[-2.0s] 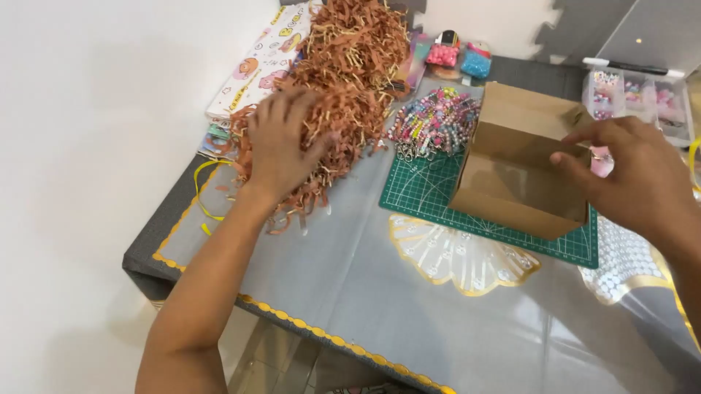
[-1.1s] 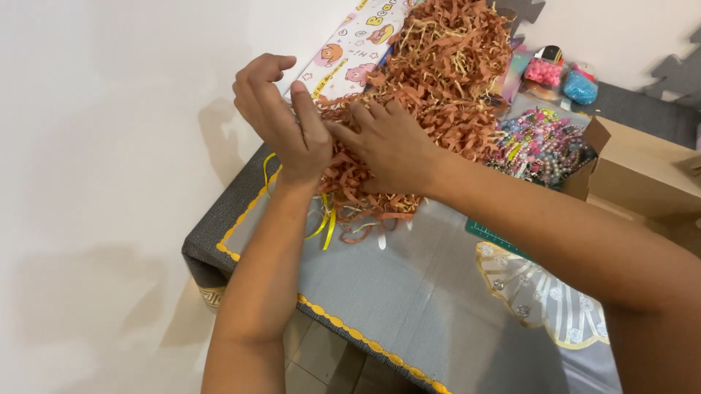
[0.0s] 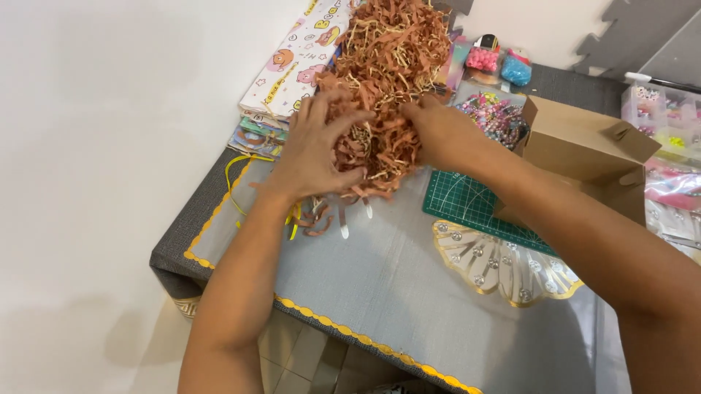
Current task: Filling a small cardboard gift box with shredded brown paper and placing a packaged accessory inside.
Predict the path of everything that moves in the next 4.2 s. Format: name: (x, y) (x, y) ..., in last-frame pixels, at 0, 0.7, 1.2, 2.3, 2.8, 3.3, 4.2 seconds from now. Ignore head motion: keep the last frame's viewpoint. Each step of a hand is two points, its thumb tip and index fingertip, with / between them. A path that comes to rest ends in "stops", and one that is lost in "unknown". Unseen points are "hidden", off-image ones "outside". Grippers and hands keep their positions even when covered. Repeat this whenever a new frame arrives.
bunch of shredded brown paper: (389, 137) (452, 43) hidden outside (694, 116) (616, 133) (609, 136)
left hand: (362, 174)/(374, 119) (365, 157)/(373, 121) (403, 131)/(409, 122) (388, 162)/(383, 159) (633, 109)/(649, 41) (565, 131)/(616, 105) (619, 155)/(611, 148)
right hand: (419, 161)/(406, 120) (502, 27)/(509, 13) unknown

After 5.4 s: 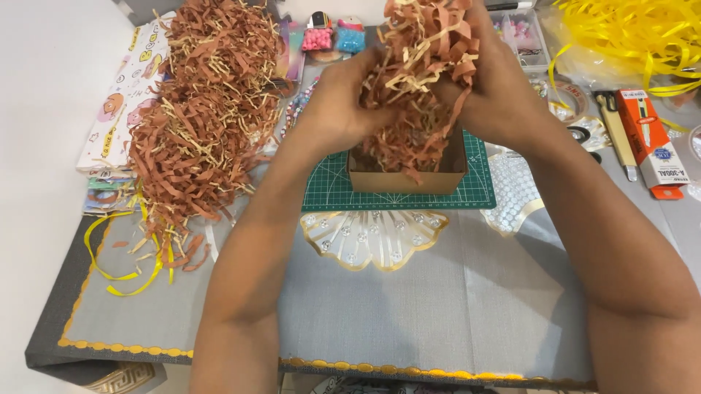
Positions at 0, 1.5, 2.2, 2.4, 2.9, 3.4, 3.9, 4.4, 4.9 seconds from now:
bunch of shredded brown paper: (422, 79) (412, 72) (415, 83) (411, 92) (412, 97) (416, 84) (393, 80) (413, 71) (409, 119)
left hand: (404, 118)/(392, 65) (425, 109)/(391, 13) (360, 118)/(369, 59) (400, 111)/(392, 30) (404, 96)/(406, 72) (362, 95)/(361, 74) (390, 56)/(378, 27) (364, 79)/(369, 63) (393, 133)/(388, 42)
right hand: (439, 80)/(434, 2) (438, 108)/(423, 62) (462, 73)/(456, 55) (454, 82)/(444, 65) (433, 86)/(437, 66) (493, 27)/(487, 12) (398, 112)/(423, 18) (467, 61)/(459, 15) (426, 132)/(402, 73)

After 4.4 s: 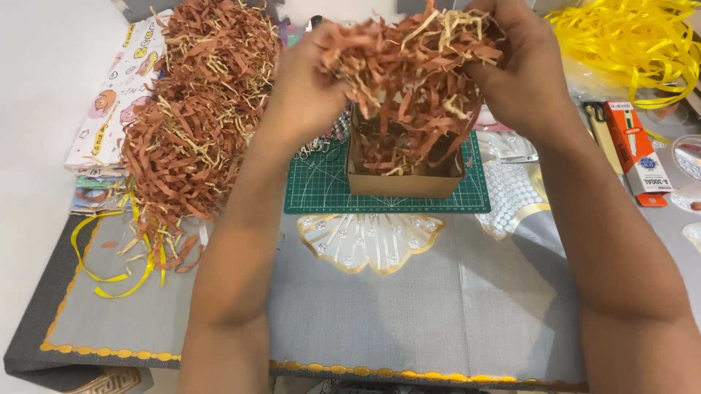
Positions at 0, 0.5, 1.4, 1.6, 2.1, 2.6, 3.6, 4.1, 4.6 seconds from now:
bunch of shredded brown paper: (414, 77) (410, 123) (409, 167) (415, 164) (416, 151) (422, 154) (416, 144) (412, 117) (421, 113)
small cardboard gift box: (405, 171) (405, 171) (416, 178) (418, 187) stops
left hand: (366, 83)/(372, 67) (393, 137)/(390, 48) (361, 161)/(377, 159) (369, 143)/(377, 144) (398, 127)/(405, 105) (348, 182)/(344, 158) (391, 132)/(392, 113) (370, 105)/(383, 86) (338, 99)/(349, 83)
right hand: (466, 69)/(460, 23) (426, 137)/(404, 79) (473, 170)/(473, 167) (473, 142)/(469, 137) (470, 132)/(464, 109) (480, 122)/(454, 103) (467, 116)/(446, 96) (457, 135)/(451, 79) (502, 94)/(488, 70)

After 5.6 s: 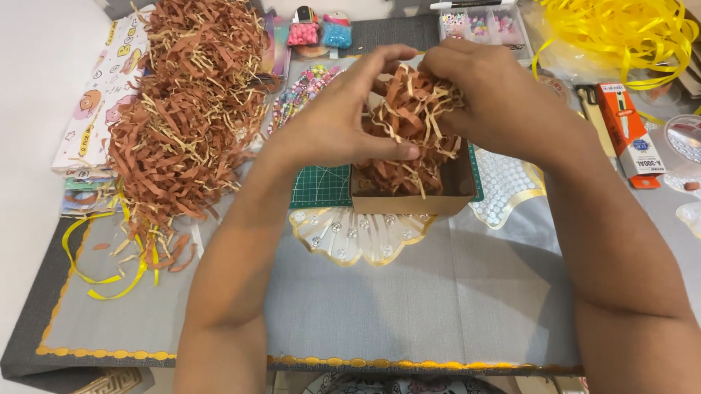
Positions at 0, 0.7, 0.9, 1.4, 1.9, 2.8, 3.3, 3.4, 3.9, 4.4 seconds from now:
bunch of shredded brown paper: (412, 129) (406, 104) (402, 110) (412, 131) (409, 109) (403, 147) (417, 154) (419, 154) (413, 153) (396, 139)
small cardboard gift box: (412, 184) (412, 184) (412, 184) (412, 184) (412, 184) (412, 184) (412, 184) (412, 184) (412, 184) (397, 167)
left hand: (407, 150)/(410, 61) (376, 73)/(365, 28) (389, 78)/(378, 24) (370, 115)/(386, 103) (351, 86)/(350, 69) (382, 129)/(393, 87) (400, 165)/(400, 166) (389, 180)/(384, 185) (383, 178)/(373, 161) (354, 167)/(361, 123)
right hand: (459, 116)/(445, 88) (443, 123)/(440, 54) (418, 117)/(400, 105) (476, 116)/(449, 82) (477, 114)/(465, 76) (438, 121)/(425, 104) (470, 122)/(457, 126) (471, 115)/(479, 114) (449, 110)/(468, 118) (433, 129)/(424, 123)

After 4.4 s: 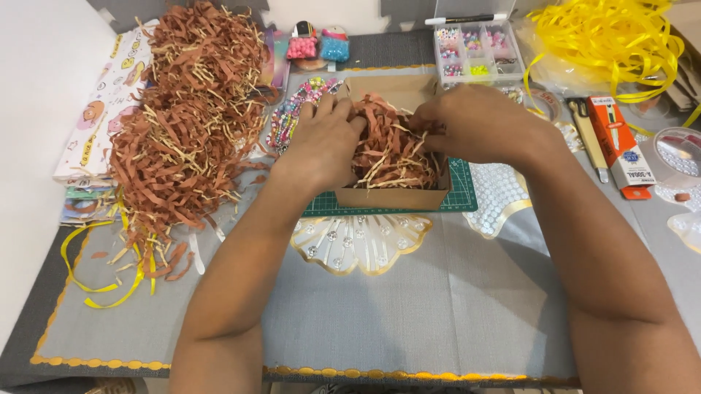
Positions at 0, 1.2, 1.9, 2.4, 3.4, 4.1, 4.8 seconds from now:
bunch of shredded brown paper: (392, 148) (392, 119) (395, 146) (390, 127) (379, 145) (378, 148) (388, 140)
left hand: (351, 175)/(358, 131) (352, 109)/(370, 95) (375, 170)/(376, 140) (317, 126)/(318, 125) (331, 148)/(330, 142) (368, 136)/(374, 118) (333, 134)/(354, 105)
right hand: (428, 137)/(419, 132) (448, 85)/(420, 82) (394, 146)/(396, 120) (443, 100)/(443, 73) (404, 144)/(409, 128) (407, 131)/(403, 128) (431, 140)/(426, 91)

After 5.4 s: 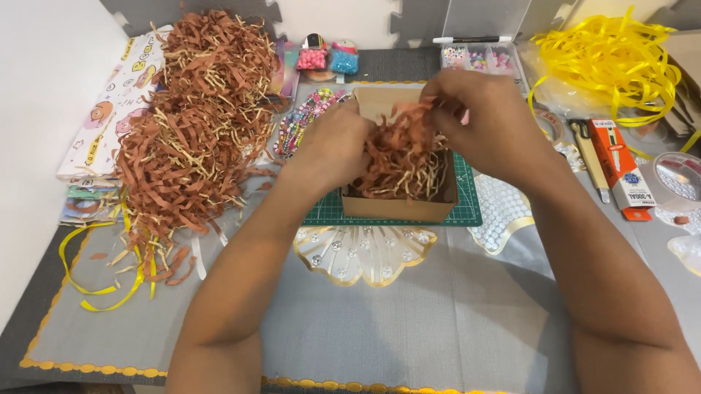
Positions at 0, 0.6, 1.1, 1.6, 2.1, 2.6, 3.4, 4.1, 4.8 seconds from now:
bunch of shredded brown paper: (402, 151) (394, 151) (412, 148) (409, 154) (402, 121) (399, 154) (391, 151) (398, 145) (393, 145)
left hand: (360, 155)/(361, 144) (349, 119)/(375, 117) (379, 178)/(373, 176) (364, 153)/(381, 144) (365, 126)/(377, 78) (394, 158)/(401, 129) (354, 100)/(365, 90) (389, 158)/(385, 119) (381, 130)/(390, 126)
right hand: (438, 116)/(425, 109) (432, 150)/(423, 126) (456, 127)/(433, 105) (443, 127)/(437, 125) (436, 105)/(424, 89) (451, 163)/(420, 162) (433, 121)/(412, 124) (414, 104)/(415, 92) (404, 162)/(407, 132)

